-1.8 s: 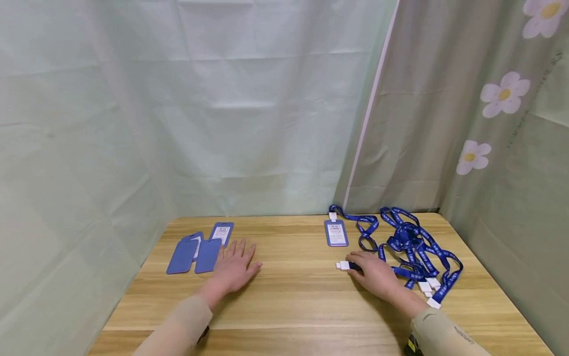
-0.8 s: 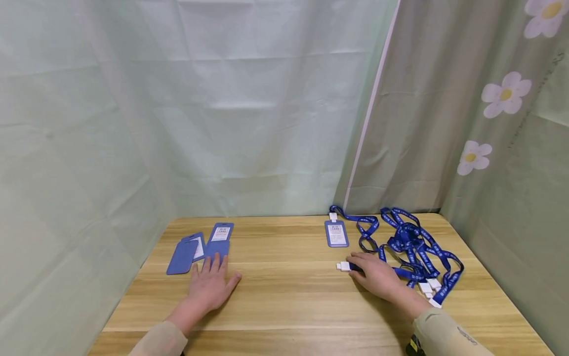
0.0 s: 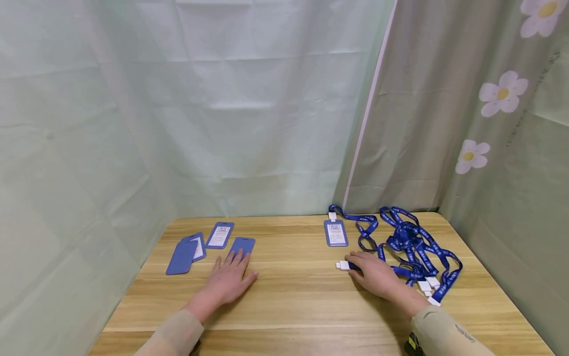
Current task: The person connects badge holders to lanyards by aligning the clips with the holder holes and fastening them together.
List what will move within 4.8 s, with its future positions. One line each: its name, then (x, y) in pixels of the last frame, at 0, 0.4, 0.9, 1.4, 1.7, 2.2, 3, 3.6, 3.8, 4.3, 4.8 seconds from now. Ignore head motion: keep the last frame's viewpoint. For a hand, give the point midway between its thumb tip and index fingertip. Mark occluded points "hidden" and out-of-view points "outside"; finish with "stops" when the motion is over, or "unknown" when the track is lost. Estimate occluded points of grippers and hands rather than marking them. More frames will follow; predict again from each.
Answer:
blue badge holder: (240, 251) (261, 250) (276, 251) (275, 251) (275, 250) (277, 248) (280, 247) (283, 257) (282, 257) (282, 257) (287, 263)
left hand: (243, 264) (261, 265) (267, 260) (259, 254) (258, 255) (259, 253) (264, 250) (268, 262) (264, 259) (257, 258) (263, 262)

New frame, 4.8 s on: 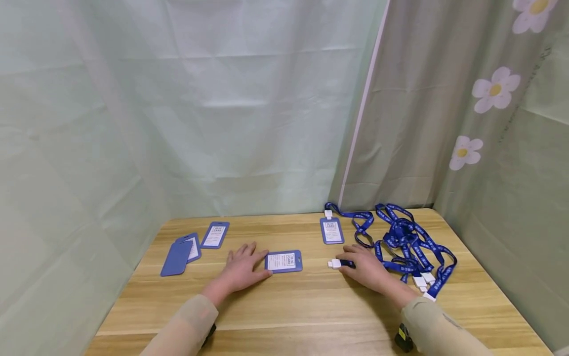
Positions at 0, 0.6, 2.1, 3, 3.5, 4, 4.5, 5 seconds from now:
blue lanyard with white clip: (390, 266) (388, 265) (379, 267) stops
blue badge holder: (284, 262) (287, 265) (292, 268) hidden hidden (296, 268) stops
right hand: (330, 263) (327, 263) (316, 266) stops

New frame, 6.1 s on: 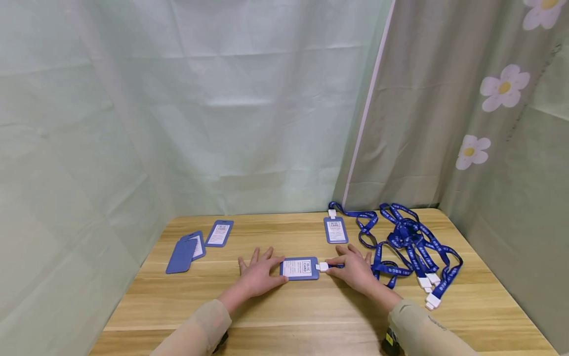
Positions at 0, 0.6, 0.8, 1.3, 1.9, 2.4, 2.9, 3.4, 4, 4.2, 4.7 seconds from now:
blue lanyard with white clip: (381, 268) (382, 268) (382, 268) (382, 268) (357, 267) (337, 263) (329, 260) (330, 261) (335, 266) stops
blue badge holder: (300, 268) (300, 269) (300, 269) (299, 269) (286, 269) (266, 263) (266, 255) (269, 252) (272, 251) (275, 248) (278, 247)
left hand: (276, 269) (276, 269) (276, 269) (277, 269) (263, 271) (243, 268) (245, 264) (248, 262) (255, 274) (262, 272) (265, 273)
right hand: (318, 268) (317, 268) (317, 268) (318, 269) (328, 270) (337, 267) (326, 266) (326, 267) (339, 275) (333, 272) (340, 281)

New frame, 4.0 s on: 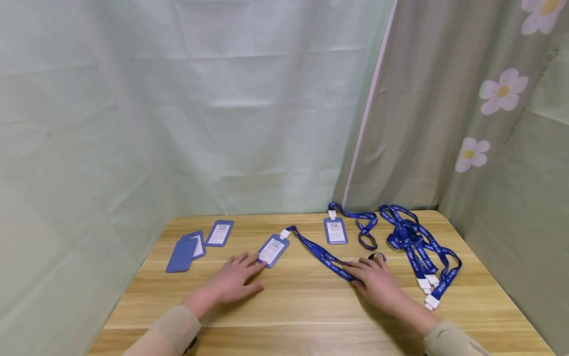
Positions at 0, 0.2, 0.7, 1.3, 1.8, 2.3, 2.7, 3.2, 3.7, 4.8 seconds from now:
blue lanyard with white clip: (335, 266) (332, 263) (333, 264) (332, 259) (336, 252) (337, 247) (338, 247) (339, 246) (337, 248) (344, 249)
blue badge holder: (272, 251) (275, 248) (278, 247) (284, 242) (292, 239) (300, 235) (307, 233) stops
left hand: (255, 273) (262, 272) (265, 272) (275, 267) unknown
right hand: (338, 276) (333, 273) (340, 281) (336, 277) (341, 268) (343, 262) (342, 260) (341, 258) (342, 259) (398, 263)

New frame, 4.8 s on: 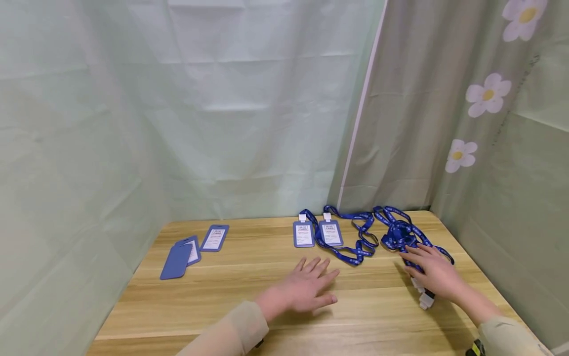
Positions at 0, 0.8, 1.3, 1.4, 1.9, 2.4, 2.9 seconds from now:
left hand: (330, 286) (369, 312) unknown
right hand: (393, 263) (411, 276) (395, 281) (391, 281) (380, 282) (390, 226) unknown

